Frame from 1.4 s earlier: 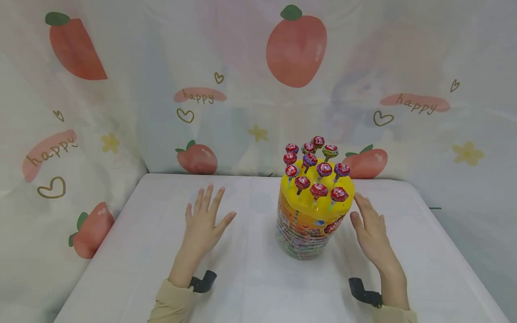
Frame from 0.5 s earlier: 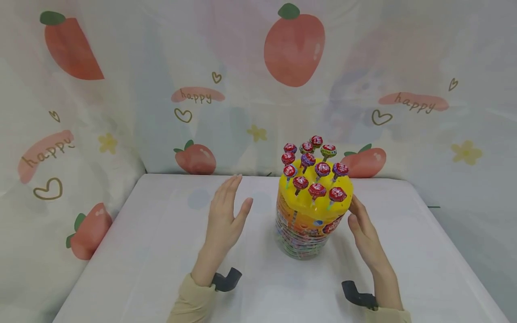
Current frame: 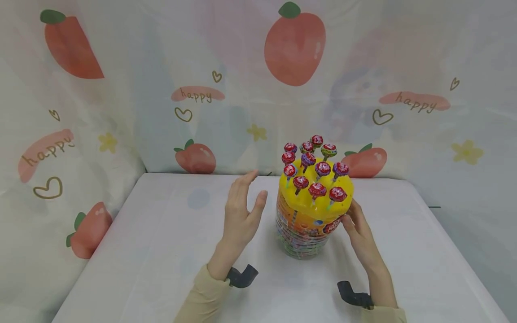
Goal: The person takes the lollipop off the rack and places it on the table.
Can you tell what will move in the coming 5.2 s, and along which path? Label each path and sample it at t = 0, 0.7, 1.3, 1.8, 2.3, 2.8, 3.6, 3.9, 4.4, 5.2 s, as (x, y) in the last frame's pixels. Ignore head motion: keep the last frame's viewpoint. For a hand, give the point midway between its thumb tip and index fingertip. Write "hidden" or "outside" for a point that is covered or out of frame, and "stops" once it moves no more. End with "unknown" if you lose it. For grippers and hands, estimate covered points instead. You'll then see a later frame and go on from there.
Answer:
blue and red lollipop with green stick: (289, 170) (289, 170) (290, 170) (288, 166) (279, 169) (267, 177) (259, 192) (258, 199) (258, 202) (256, 208)
left hand: (272, 182) (292, 173) (298, 171) (297, 168) (289, 171) (275, 180) (269, 193) (267, 200) (268, 201) (264, 207)

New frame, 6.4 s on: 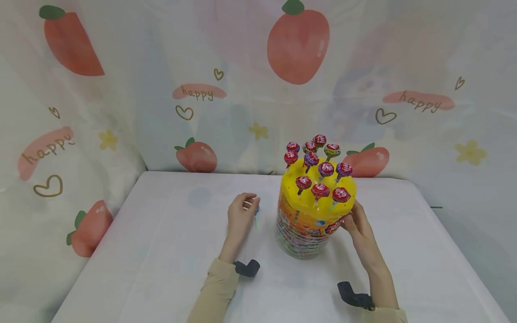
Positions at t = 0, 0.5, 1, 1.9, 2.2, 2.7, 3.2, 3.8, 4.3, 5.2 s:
dark red lollipop with yellow stick: (303, 182) (303, 182) (303, 182) (304, 182) (304, 182) (302, 179) (286, 182) (265, 189) (260, 192) (246, 202)
left hand: (267, 197) (271, 187) (283, 192) (310, 185) (311, 184) (311, 181) (295, 182) (276, 189) (271, 190) (258, 200)

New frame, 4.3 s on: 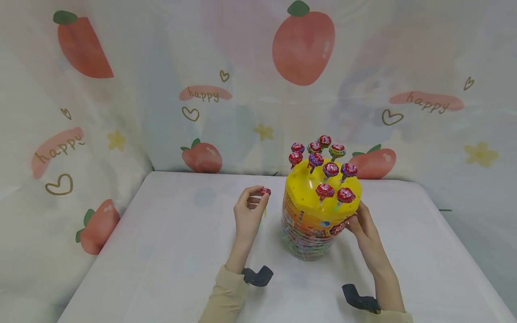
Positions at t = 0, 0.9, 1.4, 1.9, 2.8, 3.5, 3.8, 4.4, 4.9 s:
dark red lollipop with yellow stick: (265, 192) (250, 203) (247, 206) stops
left hand: (275, 191) (262, 201) (261, 205) (261, 206) (258, 203) (260, 196) (268, 190) (293, 198) (313, 194)

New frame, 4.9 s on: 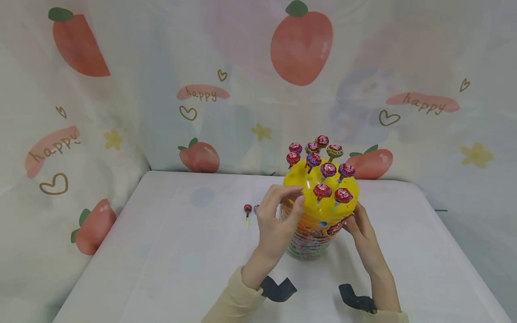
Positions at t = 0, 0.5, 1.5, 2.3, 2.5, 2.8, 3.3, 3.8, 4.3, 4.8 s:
red lollipop with yellow stick: (322, 191) (322, 191) (320, 188) (286, 197) (279, 195) (266, 190) (253, 189) (242, 195) (237, 202) (235, 205)
left hand: (311, 194) (330, 193) (328, 191) (296, 198) (289, 195) (276, 191) (263, 189) (253, 193) (248, 201) (247, 203)

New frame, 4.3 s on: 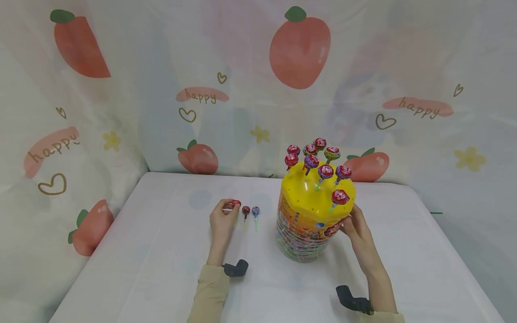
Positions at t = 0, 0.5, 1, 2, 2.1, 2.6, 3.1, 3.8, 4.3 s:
left hand: (246, 202) (245, 205) (246, 207) (241, 206) (242, 205) (255, 195) (280, 196) (312, 197) (337, 197)

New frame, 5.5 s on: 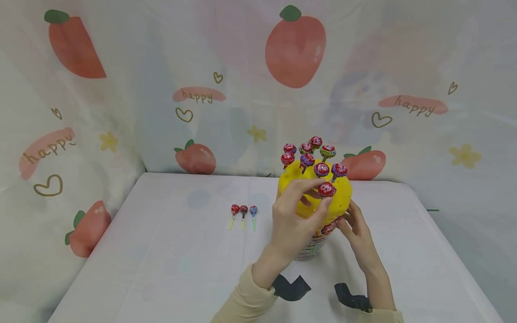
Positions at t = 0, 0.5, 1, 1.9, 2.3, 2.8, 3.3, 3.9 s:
red lollipop with green stick: (326, 189) (294, 190) (271, 192) (240, 190) (230, 195) (225, 201) (225, 204) (224, 209)
left hand: (334, 192) (304, 191) (281, 192) (251, 190) (241, 194) (236, 199) (236, 203) (236, 205)

